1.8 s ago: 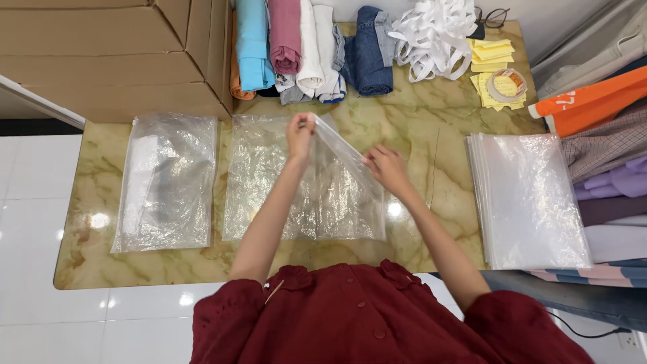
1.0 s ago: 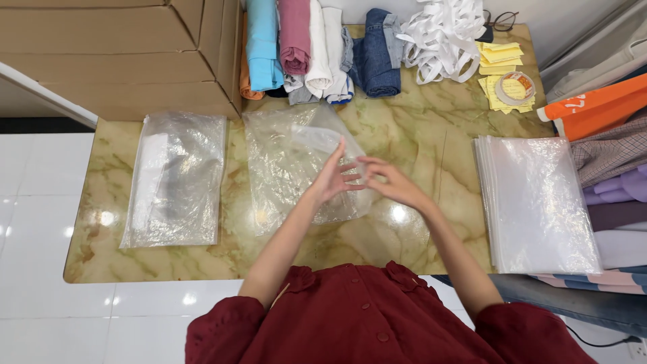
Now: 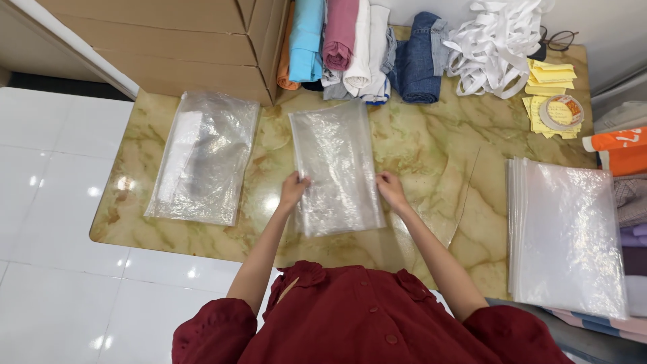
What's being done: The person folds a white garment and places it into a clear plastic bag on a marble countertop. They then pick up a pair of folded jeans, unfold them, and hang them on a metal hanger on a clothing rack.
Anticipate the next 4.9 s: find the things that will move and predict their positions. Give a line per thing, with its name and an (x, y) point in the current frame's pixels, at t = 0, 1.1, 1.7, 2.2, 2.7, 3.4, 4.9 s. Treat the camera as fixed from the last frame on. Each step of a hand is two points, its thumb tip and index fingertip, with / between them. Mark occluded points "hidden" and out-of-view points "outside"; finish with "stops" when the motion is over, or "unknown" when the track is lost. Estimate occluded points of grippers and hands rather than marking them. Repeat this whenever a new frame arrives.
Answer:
clear plastic zip bag: (336, 170) (358, 182) (360, 185) (359, 185) (363, 188) (391, 201) (578, 238)
left hand: (311, 178)/(309, 179) (334, 163)/(324, 144) (339, 167)/(332, 152) (327, 159)/(321, 154) (328, 183)/(317, 179) (379, 187)/(374, 182) (548, 221)/(530, 218)
right hand: (374, 175)/(372, 174) (370, 174)/(383, 155) (380, 149)/(398, 132) (355, 186)/(366, 164) (353, 215)/(359, 194) (413, 216)/(420, 210) (620, 259)/(636, 258)

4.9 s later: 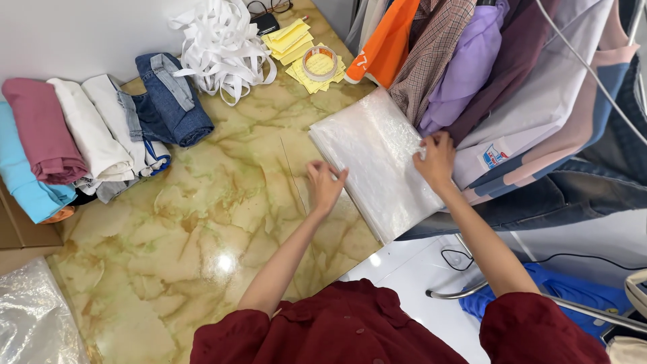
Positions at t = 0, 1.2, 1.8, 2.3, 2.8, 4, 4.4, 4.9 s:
clear plastic zip bag: (379, 164) (381, 167) (374, 166) (378, 163) (374, 166) (392, 166) stops
clear plastic zip bag: (30, 318) (30, 318) (30, 318) (30, 318) (30, 318) (30, 318) (41, 353) (168, 264)
rolled white garment: outside outside outside outside outside outside outside (139, 287)
left hand: (347, 171)/(336, 176) (365, 157)/(357, 136) (395, 203)/(381, 178) (397, 223)/(379, 194) (396, 230)/(376, 197) (111, 339)/(82, 350) (65, 354)/(64, 355) (192, 270)/(192, 263)
right hand: (418, 154)/(424, 148) (387, 136)/(386, 121) (402, 179)/(405, 158) (390, 191)/(403, 174) (390, 197)/(410, 176) (249, 237)/(252, 207) (252, 221)/(258, 202) (179, 244)/(198, 229)

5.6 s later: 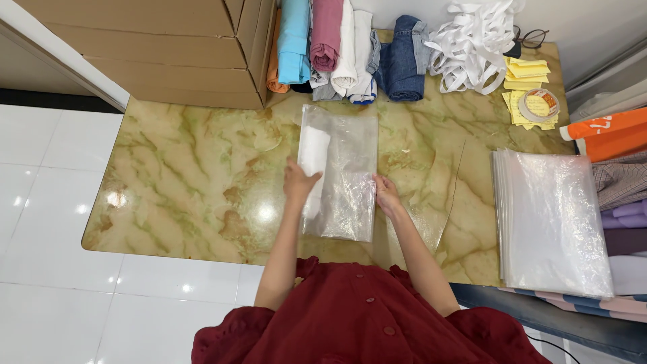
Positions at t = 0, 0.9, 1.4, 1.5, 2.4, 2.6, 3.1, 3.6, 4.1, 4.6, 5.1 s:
clear plastic zip bag: (338, 174) (304, 170) (325, 170) (327, 168) (327, 172) (323, 174) (325, 177) (320, 173) (314, 173) stops
rolled white garment: (312, 170) (260, 161) stops
left hand: (322, 174)/(289, 157) (359, 176)/(358, 175) (385, 193)/(384, 191) (390, 191)/(388, 189) (382, 126)/(383, 128) (370, 130)/(370, 133) (313, 114)/(314, 118) (301, 121)/(279, 127) (366, 166)/(363, 170) (373, 161)/(375, 177) (367, 163)/(371, 176)
right hand: (377, 171)/(375, 176) (372, 164)/(367, 167) (378, 166)/(398, 152) (388, 161)/(392, 151) (381, 126)/(381, 130) (367, 135)/(372, 138) (397, 190)/(407, 190) (400, 211)/(408, 209) (368, 181)/(376, 170) (362, 179)/(370, 185) (369, 173)/(373, 182)

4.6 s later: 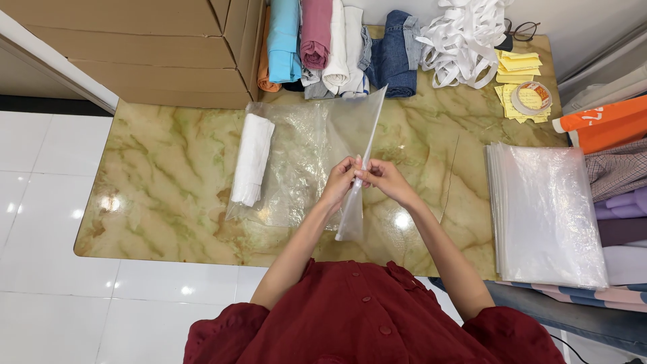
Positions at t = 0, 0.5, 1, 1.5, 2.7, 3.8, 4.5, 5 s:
clear plastic zip bag: (308, 166) (304, 166) (313, 164) (315, 163) (369, 173) (368, 185) (355, 178) (350, 175)
rolled white garment: (253, 160) (253, 160) (253, 160) (253, 160) (253, 160) (376, 171) (421, 145) (333, 114)
left hand: (364, 154)/(366, 170) (358, 156)/(363, 170) (306, 149)/(315, 155) (335, 140)/(361, 151) (340, 153)/(342, 152) (303, 171)/(290, 161) (324, 149)/(316, 149) (336, 139)/(325, 137)
right hand: (353, 173)/(361, 178) (361, 167)/(365, 175) (399, 165)/(404, 168) (358, 146)/(358, 154) (338, 157)/(332, 153) (365, 156)/(371, 159) (424, 120)/(435, 125) (357, 110)/(354, 110)

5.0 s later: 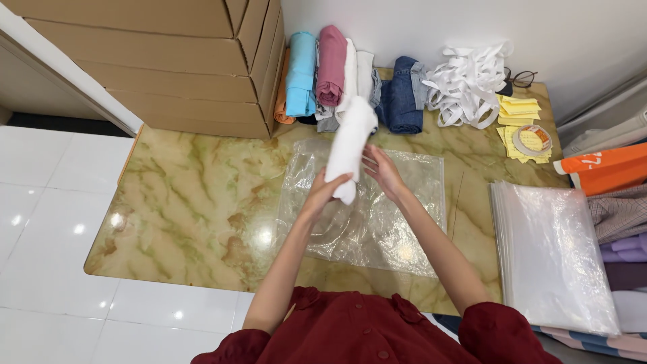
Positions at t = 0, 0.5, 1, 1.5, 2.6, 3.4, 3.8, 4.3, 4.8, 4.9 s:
rolled white garment: (350, 149) (306, 104) (297, 81) (312, 57) stops
left hand: (353, 172)/(341, 169) (306, 124)/(297, 125) (302, 95)/(287, 98) (321, 73)/(295, 63) (327, 146)/(309, 135) (351, 191)/(343, 179) (300, 211)/(289, 198) (295, 212)/(285, 199) (294, 207)/(274, 200) (294, 206)/(281, 204)
right hand: (371, 146)/(368, 146) (368, 169)/(369, 166) (369, 167)/(370, 160) (372, 170)/(370, 162) (415, 166)/(424, 157) (365, 200)/(366, 184) (404, 208)/(406, 196) (370, 238)/(368, 219) (439, 231)/(457, 224) (439, 225)/(452, 222)

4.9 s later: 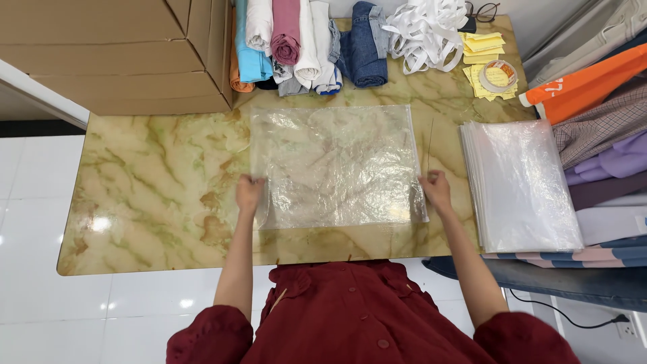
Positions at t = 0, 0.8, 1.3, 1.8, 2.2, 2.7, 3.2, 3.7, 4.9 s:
clear plastic zip bag: (338, 167) (361, 167) (357, 172) (361, 174) (439, 167) (516, 177) (523, 177) (534, 171) (525, 171)
left hand: (265, 177)/(252, 178) (393, 170)/(391, 177) (335, 182)/(332, 166) (336, 162)/(328, 157) (414, 150)/(407, 147) (485, 160)/(477, 160) (484, 168)/(475, 167) (518, 163)/(524, 135) (543, 222)/(528, 193)
right hand: (416, 175)/(429, 171) (408, 172)/(406, 168) (389, 175)/(392, 177) (393, 181)/(397, 176) (489, 182)/(495, 176) (570, 191)/(569, 185) (572, 190)/(566, 186) (529, 180)/(552, 159) (540, 202)/(552, 188)

